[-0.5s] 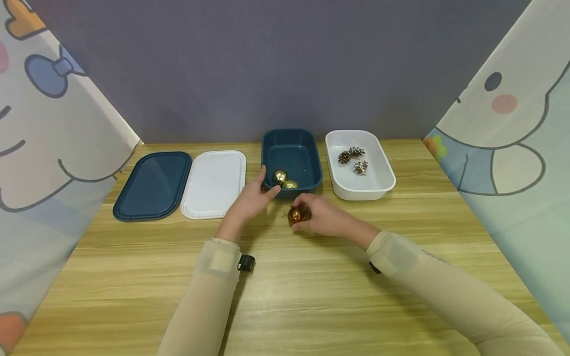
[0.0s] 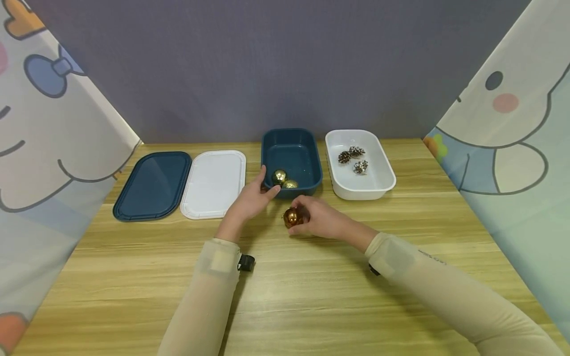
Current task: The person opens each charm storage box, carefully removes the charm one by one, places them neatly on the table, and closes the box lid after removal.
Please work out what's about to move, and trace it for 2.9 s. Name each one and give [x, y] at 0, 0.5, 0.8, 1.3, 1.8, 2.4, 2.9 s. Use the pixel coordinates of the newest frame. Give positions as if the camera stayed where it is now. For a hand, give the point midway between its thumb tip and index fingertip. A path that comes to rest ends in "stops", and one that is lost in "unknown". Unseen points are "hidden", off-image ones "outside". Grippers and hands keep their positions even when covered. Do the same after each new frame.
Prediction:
right hand: [289, 224] [288, 220] [286, 219] [286, 218] [287, 216] [293, 208] [284, 169]

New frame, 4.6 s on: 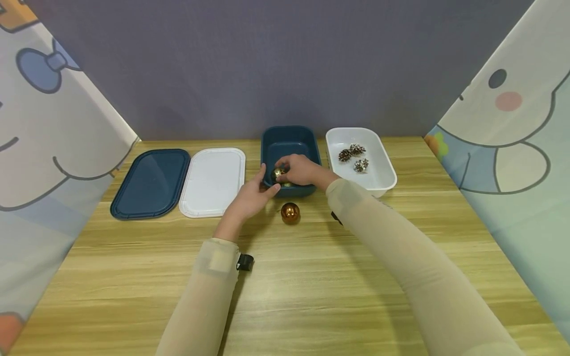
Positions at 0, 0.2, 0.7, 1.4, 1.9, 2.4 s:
shiny gold ball ornament: [279, 174] [279, 174] [279, 169] [276, 160] [286, 154] [296, 157]
right hand: [273, 173] [273, 172] [275, 167] [274, 157] [280, 151] [291, 152]

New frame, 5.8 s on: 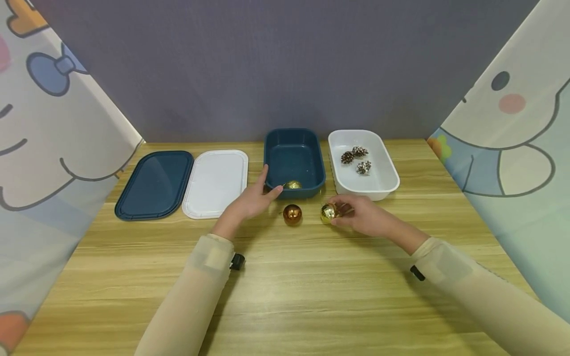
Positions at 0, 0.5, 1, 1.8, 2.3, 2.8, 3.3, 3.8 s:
right hand: [330, 216] [331, 217] [327, 212] [331, 214] [331, 214] [333, 203] [318, 193] [301, 181]

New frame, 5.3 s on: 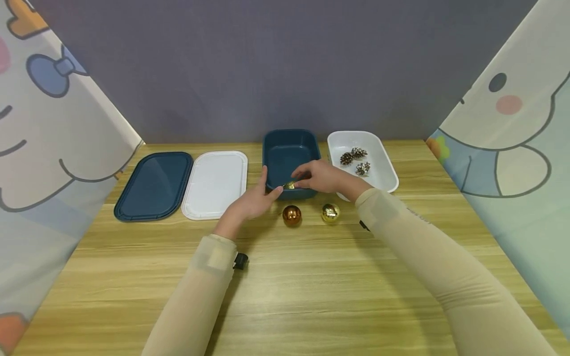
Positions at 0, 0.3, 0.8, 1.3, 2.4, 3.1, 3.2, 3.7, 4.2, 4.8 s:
glittery gold ball ornament: [291, 186] [291, 186] [291, 186] [291, 186] [291, 182] [292, 175] [293, 176] [309, 182] [336, 194] [355, 205]
right hand: [292, 182] [291, 183] [289, 182] [288, 181] [288, 183] [290, 174] [291, 175] [310, 182] [339, 196] [359, 209]

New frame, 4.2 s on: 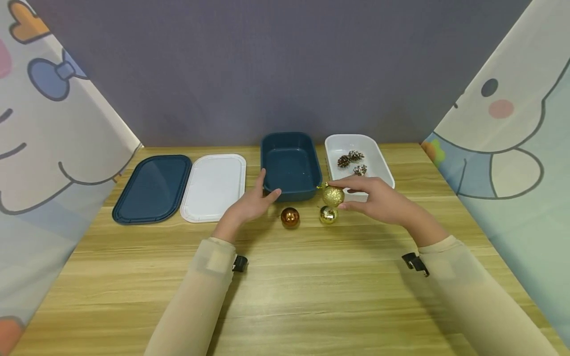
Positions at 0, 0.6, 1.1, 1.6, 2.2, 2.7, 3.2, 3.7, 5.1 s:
glittery gold ball ornament: [333, 196] [353, 207] [370, 214] [372, 218] [375, 216] stops
right hand: [336, 197] [356, 210] [371, 216] [376, 220] [379, 218] [378, 215] [380, 214] [391, 199] [384, 171]

